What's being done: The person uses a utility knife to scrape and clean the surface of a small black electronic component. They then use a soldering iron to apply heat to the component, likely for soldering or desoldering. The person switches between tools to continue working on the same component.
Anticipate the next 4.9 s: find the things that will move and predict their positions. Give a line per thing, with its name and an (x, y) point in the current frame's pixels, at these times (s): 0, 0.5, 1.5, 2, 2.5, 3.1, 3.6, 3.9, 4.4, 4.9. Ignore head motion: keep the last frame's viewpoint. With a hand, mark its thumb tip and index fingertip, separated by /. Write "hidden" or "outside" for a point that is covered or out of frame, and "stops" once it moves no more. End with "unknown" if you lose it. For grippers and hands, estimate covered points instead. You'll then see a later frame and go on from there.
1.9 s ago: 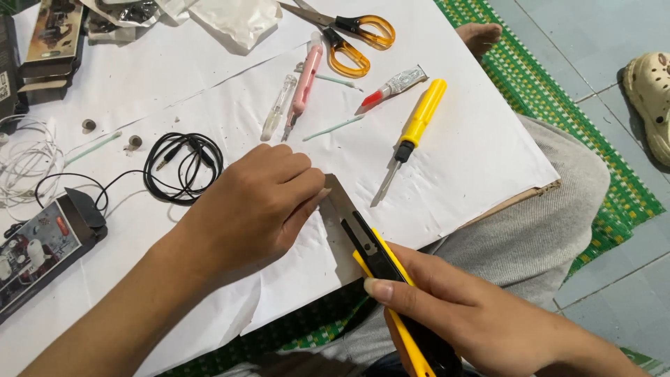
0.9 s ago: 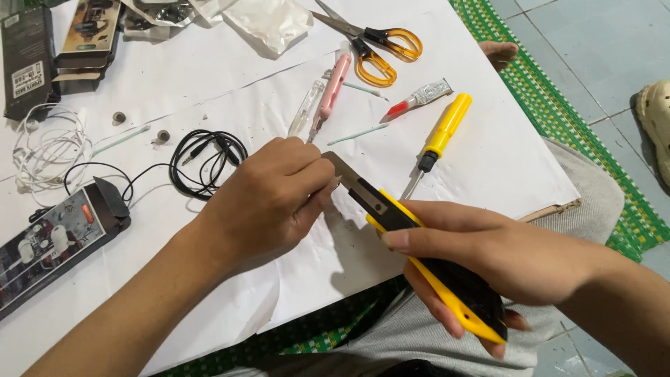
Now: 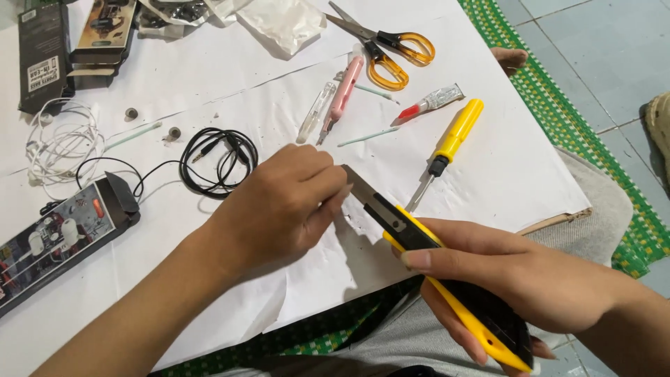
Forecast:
yellow and black utility knife: (445, 270) (457, 136) (371, 93) (377, 101) (378, 101) (434, 129) (449, 166) (451, 165) (447, 170) (449, 173)
small black wired earbud: hidden (327, 155) (333, 156) (333, 167) (334, 173) (317, 154) stops
left hand: (336, 197)/(336, 196) (320, 148)/(315, 170) (334, 182)/(334, 155) (334, 190)/(345, 160) (336, 200)/(344, 167) (328, 178)/(332, 146) (320, 180)/(333, 145) (324, 179)/(330, 147) (320, 177)/(333, 148) (327, 175)/(332, 148)
right hand: (422, 255)/(384, 255) (429, 176)/(439, 169) (359, 171)/(351, 112) (362, 179)/(363, 127) (360, 184)/(348, 127) (421, 155)/(419, 128) (441, 185)/(443, 158) (443, 185)/(449, 162) (436, 187)/(451, 169) (441, 189)/(459, 176)

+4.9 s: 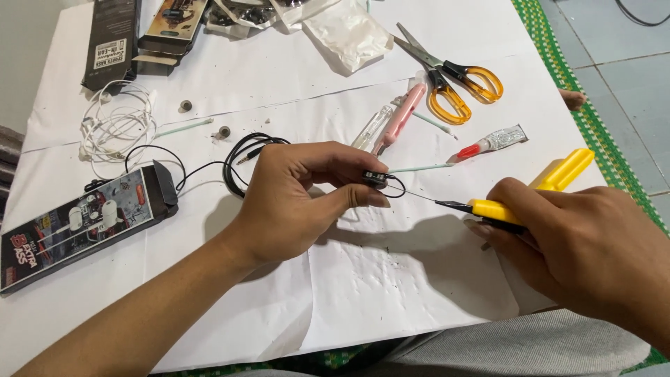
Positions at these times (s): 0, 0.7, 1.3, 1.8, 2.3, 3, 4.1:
yellow and black utility knife: (497, 214) (493, 201) (495, 190) (496, 190) (496, 191) (493, 191) (467, 198)
yellow-handled screwdriver: (555, 178) (568, 174) hidden hidden hidden hidden (554, 179)
right hand: (486, 228)/(508, 219) (490, 220)/(498, 203) (484, 203)/(493, 195) (484, 204)/(488, 194) (485, 205)/(487, 189) (482, 203)/(490, 196) (456, 216)/(478, 195)

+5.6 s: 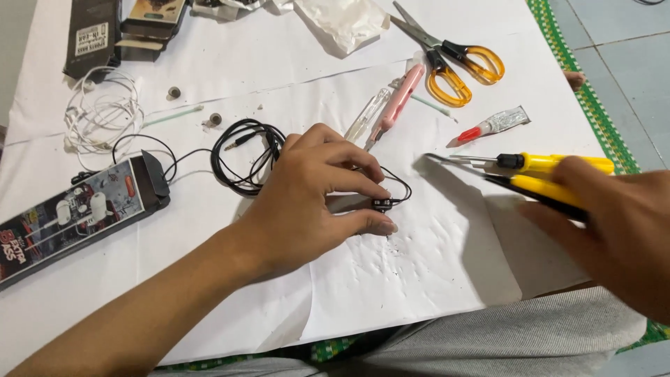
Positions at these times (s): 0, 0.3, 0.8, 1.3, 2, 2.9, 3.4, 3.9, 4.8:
yellow and black utility knife: (544, 193) (532, 213) (507, 204) (497, 203) (491, 202) (482, 197) (494, 189) (508, 190) (501, 195)
right hand: (533, 208)/(544, 190) (525, 224)/(527, 218) (507, 216)/(511, 210) (496, 216)/(505, 213) (489, 213)/(501, 201) (479, 210)/(503, 204) (487, 203)/(494, 205) (502, 202)/(500, 190) (499, 210)/(494, 198)

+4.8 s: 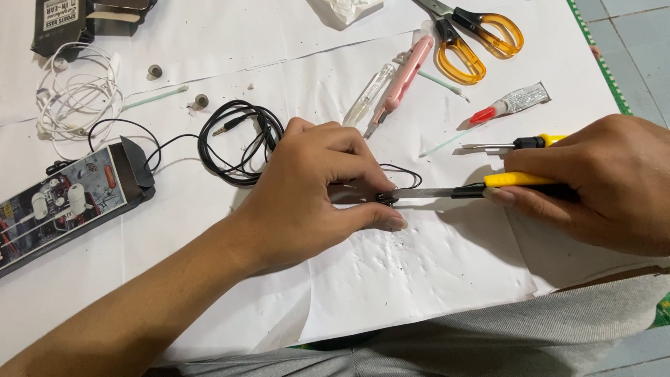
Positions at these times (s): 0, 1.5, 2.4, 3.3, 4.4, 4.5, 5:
yellow and black utility knife: (513, 183) (511, 176) (510, 179) (501, 188) (488, 181) (488, 182) (489, 188)
left hand: (406, 229)/(393, 205) (410, 226)/(401, 202) (408, 223)/(399, 199) (410, 221)/(395, 202) (412, 225)/(408, 201) stops
right hand: (510, 200)/(505, 187) (508, 192)/(525, 200) (512, 194)/(522, 202) (500, 201)/(523, 189) (492, 196)/(509, 190) (491, 195)/(513, 189) (488, 203)/(511, 198)

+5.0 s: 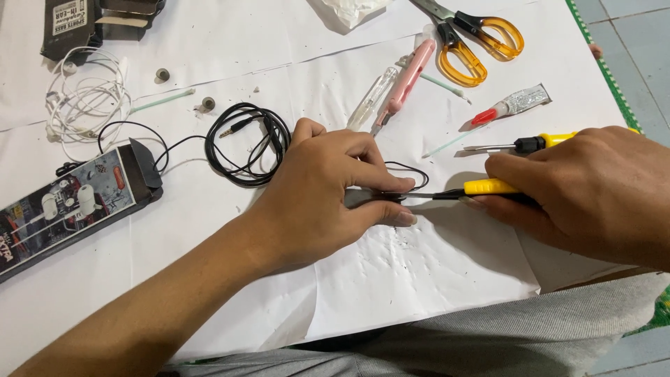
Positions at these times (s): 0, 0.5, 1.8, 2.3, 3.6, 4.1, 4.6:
yellow and black utility knife: (490, 188) (498, 186) (483, 186) (492, 191) (477, 168) (479, 175) (549, 185)
yellow-handled screwdriver: (557, 140) (557, 140) (557, 140) (557, 140) (544, 108) (551, 108) (554, 112)
left hand: (416, 224)/(411, 201) (411, 217)/(411, 198) (405, 219)/(404, 203) (404, 217)/(405, 203) (402, 217)/(410, 193) (403, 215)/(408, 192) (409, 218)/(410, 195)
right hand: (489, 203)/(513, 198) (495, 198)/(518, 189) (479, 200)/(509, 185) (488, 204)/(515, 194) (481, 183)/(497, 161) (482, 186)/(506, 167) (536, 196)/(547, 187)

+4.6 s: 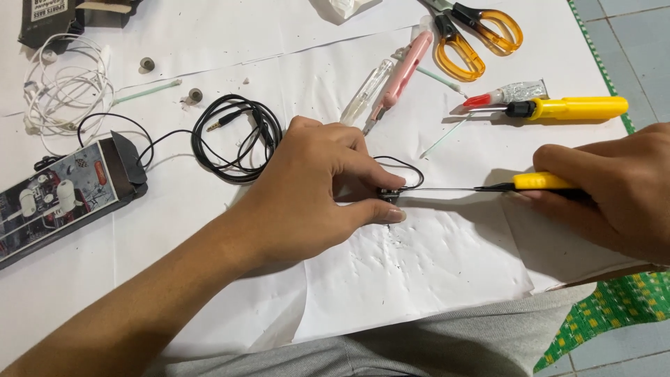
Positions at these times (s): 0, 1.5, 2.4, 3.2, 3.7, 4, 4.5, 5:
yellow and black utility knife: (541, 183) (514, 181) (517, 179) (513, 181) (489, 183) (492, 181) (479, 183) (471, 180)
right hand: (528, 194)/(539, 185) (505, 197)/(532, 195) (509, 197)/(533, 191) (504, 195)/(537, 195) (489, 193)/(514, 187) (490, 189)/(526, 187) (476, 197)/(509, 192) (474, 195)/(498, 191)

